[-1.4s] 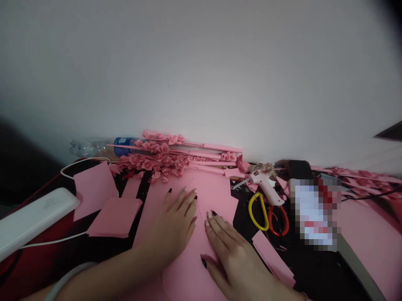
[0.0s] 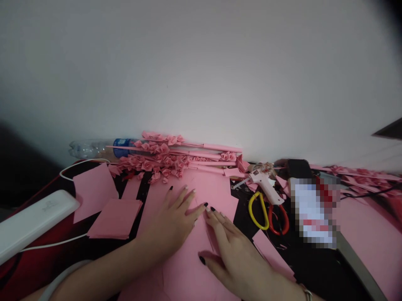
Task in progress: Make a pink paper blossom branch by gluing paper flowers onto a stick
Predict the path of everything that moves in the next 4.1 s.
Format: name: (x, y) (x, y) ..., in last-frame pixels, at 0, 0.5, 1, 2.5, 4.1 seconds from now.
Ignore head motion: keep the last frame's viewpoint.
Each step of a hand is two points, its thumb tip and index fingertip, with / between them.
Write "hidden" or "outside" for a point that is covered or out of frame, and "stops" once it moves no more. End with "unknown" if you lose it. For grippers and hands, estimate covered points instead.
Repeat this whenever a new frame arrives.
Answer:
left hand: (194, 219)/(204, 205) (197, 219)/(199, 199) (194, 219)/(199, 197) (180, 203)/(179, 210) (175, 230)/(200, 205)
right hand: (208, 252)/(205, 215) (196, 242)/(197, 205) (216, 274)/(219, 227) (209, 225)/(200, 207) (201, 221)/(197, 189)

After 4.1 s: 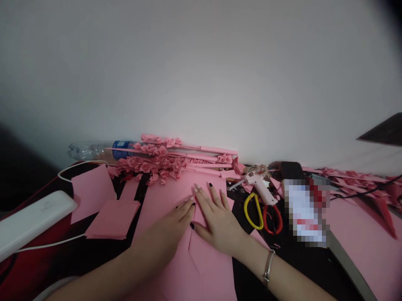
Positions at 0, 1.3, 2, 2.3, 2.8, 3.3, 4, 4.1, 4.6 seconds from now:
left hand: (172, 231)/(197, 205) (175, 238)/(197, 212) (173, 241)/(195, 216) (180, 236)/(200, 216) (184, 234)/(199, 219) (183, 234)/(198, 219) (177, 236)/(197, 215) (174, 233)/(196, 212) (176, 227)/(196, 209)
right hand: (197, 221)/(194, 190) (196, 223)/(196, 190) (192, 235)/(196, 190) (194, 237)/(197, 188) (199, 216)/(197, 190) (195, 213)/(196, 189) (200, 209)/(193, 193) stops

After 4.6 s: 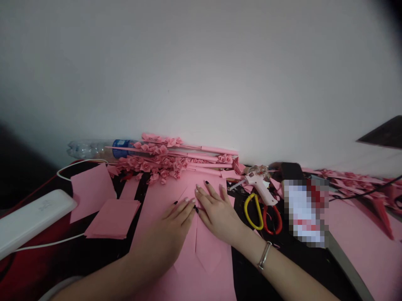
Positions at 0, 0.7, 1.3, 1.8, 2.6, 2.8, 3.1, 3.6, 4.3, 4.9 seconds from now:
folded pink paper sheet: (197, 230) (197, 231) (196, 232) (196, 231) (211, 222) (212, 226) stops
left hand: (176, 227)/(197, 209) (190, 216)/(196, 201) (177, 254)/(176, 256) (178, 237)/(182, 247) (188, 215)/(197, 205) (192, 220)/(201, 211) (194, 221)/(202, 211) (196, 224)/(202, 211) (193, 221)/(196, 207) (192, 219)/(194, 206)
right hand: (199, 207)/(194, 192) (198, 207)/(195, 191) (198, 207)/(195, 191) (199, 221)/(211, 212) (213, 208)/(217, 215) (215, 207)/(219, 211) (214, 205)/(215, 207) (216, 204)/(214, 206) (219, 207)/(211, 207) (219, 212)/(206, 202)

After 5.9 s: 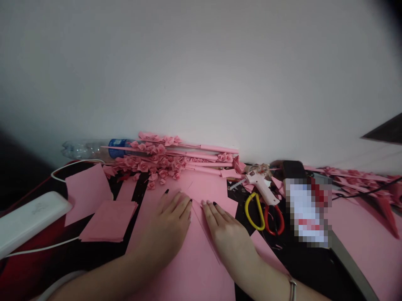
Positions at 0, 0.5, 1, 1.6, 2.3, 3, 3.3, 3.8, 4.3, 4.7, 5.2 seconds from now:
folded pink paper sheet: (210, 229) (210, 229) (210, 229) (210, 229) (210, 229) (210, 228) (210, 230) (213, 228) (214, 226) (211, 215) (203, 196)
left hand: (185, 215)/(191, 206) (184, 213)/(193, 207) (182, 216)/(193, 206) (191, 226)/(203, 210) (189, 218)/(198, 200) (193, 222)/(202, 205) (194, 223)/(202, 205) (194, 221)/(203, 206) (192, 219)/(202, 207) (190, 212)/(192, 220) (187, 206)/(187, 205)
right hand: (218, 219)/(205, 203) (217, 221)/(204, 206) (215, 229)/(203, 208) unknown

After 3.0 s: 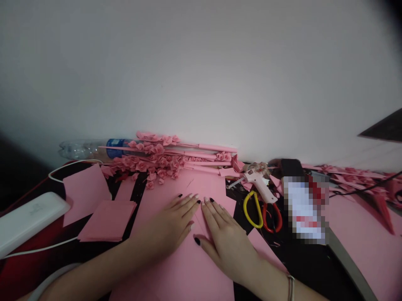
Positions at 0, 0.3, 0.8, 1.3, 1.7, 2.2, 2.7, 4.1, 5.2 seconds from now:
folded pink paper sheet: (209, 227) (209, 229) (211, 226) (212, 224) (210, 213) (202, 195) (208, 223) (196, 267) (202, 241)
left hand: (192, 221)/(201, 204) (193, 221)/(201, 204) (192, 220)/(202, 205) (191, 218)/(201, 206) (189, 211)/(191, 219) (186, 205)/(186, 205) (187, 212)/(190, 216) (197, 209)/(200, 221) (203, 223)/(199, 221)
right hand: (200, 235)/(201, 205) (205, 239)/(211, 209) (239, 242)/(235, 226) (221, 219)/(221, 219) (217, 202)/(217, 202) (218, 206)/(215, 204) (210, 218)/(209, 214) (196, 250)/(214, 252) (206, 215)/(219, 231)

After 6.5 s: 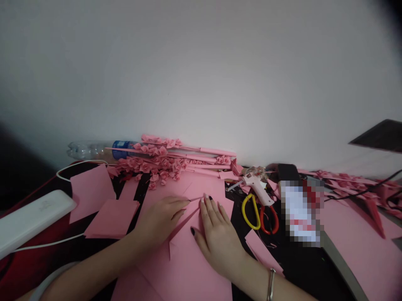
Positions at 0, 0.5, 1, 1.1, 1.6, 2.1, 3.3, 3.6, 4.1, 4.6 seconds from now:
folded pink paper sheet: (192, 232) (191, 232) (191, 231) (191, 231) (190, 232) (189, 232) (183, 227) (182, 226) stops
left hand: (185, 208)/(192, 206) (186, 211)/(193, 204) (186, 212)/(196, 208) (187, 213)/(199, 207) (185, 226)/(204, 215) (181, 225)/(195, 216) (173, 233)/(198, 214) (175, 228)/(199, 215) (181, 223)/(196, 218) (182, 225)/(198, 218)
right hand: (196, 227)/(199, 201) (196, 227)/(199, 204) (196, 226)/(202, 202) (197, 226)/(203, 200) (198, 226)/(200, 197) (197, 225)/(200, 195) (201, 223)/(206, 193) (205, 220)/(206, 197) (216, 208)/(205, 202) (215, 210)/(205, 204)

